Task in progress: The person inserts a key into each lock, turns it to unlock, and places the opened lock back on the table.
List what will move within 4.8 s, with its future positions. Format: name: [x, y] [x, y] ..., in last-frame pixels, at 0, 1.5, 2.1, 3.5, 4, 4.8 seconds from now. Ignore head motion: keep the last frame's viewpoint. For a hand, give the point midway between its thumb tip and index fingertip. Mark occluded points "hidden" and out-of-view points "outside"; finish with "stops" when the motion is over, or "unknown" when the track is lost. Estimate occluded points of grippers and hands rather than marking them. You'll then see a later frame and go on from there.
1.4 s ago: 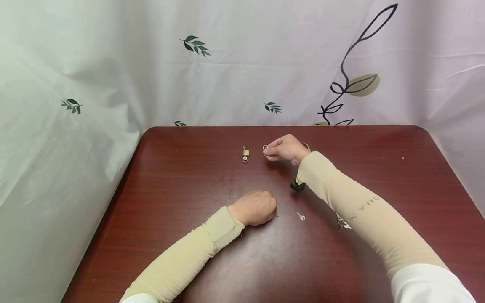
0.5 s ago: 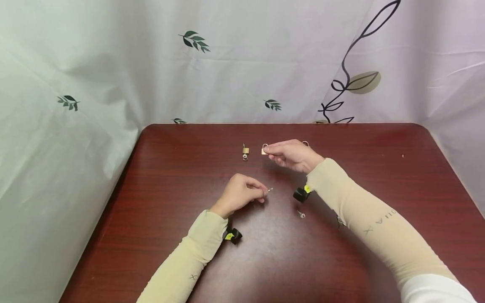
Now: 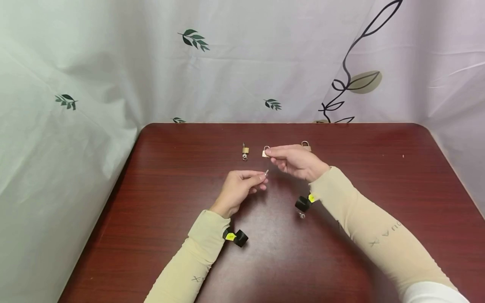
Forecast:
small brass padlock: [266, 152] [265, 161] [264, 164] stops
right hand: [264, 152] [262, 162] [262, 164] [263, 165] stops

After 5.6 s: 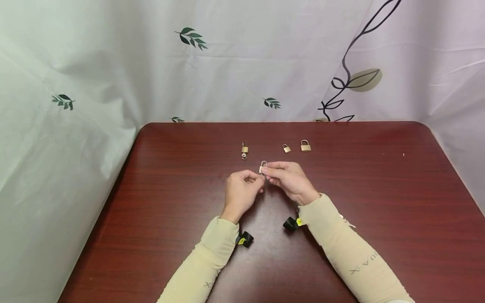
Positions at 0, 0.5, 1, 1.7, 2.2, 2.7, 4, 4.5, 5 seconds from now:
small brass padlock: [263, 168] [262, 169] [262, 167] [262, 167] [264, 168] [265, 169] [267, 157] [264, 148] [260, 149]
small silver key: hidden hidden hidden hidden hidden hidden [268, 165] [265, 154] [263, 155]
right hand: [259, 169] [259, 170] [260, 168] [258, 168] [258, 170] [259, 170] [263, 158] [261, 148] [257, 149]

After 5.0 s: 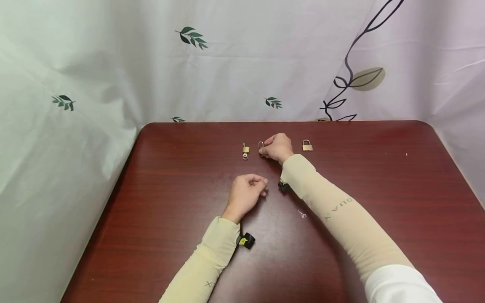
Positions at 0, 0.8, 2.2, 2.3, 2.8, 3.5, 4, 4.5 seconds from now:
left hand: [264, 182] [264, 182] [281, 206] [286, 209] [301, 216] [289, 208] stops
right hand: [259, 149] [259, 150] [298, 138] [297, 138] [290, 143] [285, 149] stops

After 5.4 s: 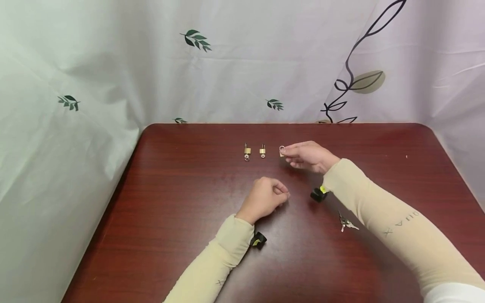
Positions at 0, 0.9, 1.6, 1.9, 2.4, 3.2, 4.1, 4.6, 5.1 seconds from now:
small brass padlock: [283, 151] [280, 154] [278, 160] stops
left hand: [286, 197] [274, 171] [270, 173] [272, 174] [271, 173] [270, 171] [266, 177] [274, 175] [272, 180]
right hand: [278, 152] [277, 156] [276, 162] stops

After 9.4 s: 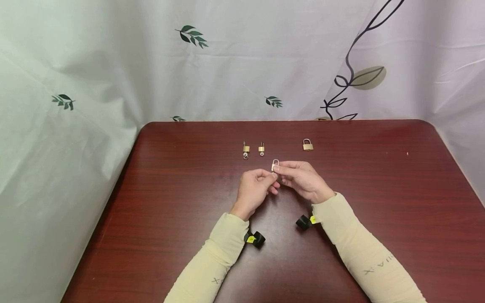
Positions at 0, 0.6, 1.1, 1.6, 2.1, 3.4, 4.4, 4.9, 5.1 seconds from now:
small brass padlock: [275, 167] [275, 168] [274, 168] [274, 168] [274, 168] [274, 168] [276, 166] [288, 142] [287, 143]
small silver key: [274, 175] hidden hidden hidden hidden hidden [274, 174] [287, 148] [286, 149]
right hand: [272, 169] [271, 169] [271, 169] [270, 170] [271, 169] [272, 168] [273, 165] [286, 141] [285, 143]

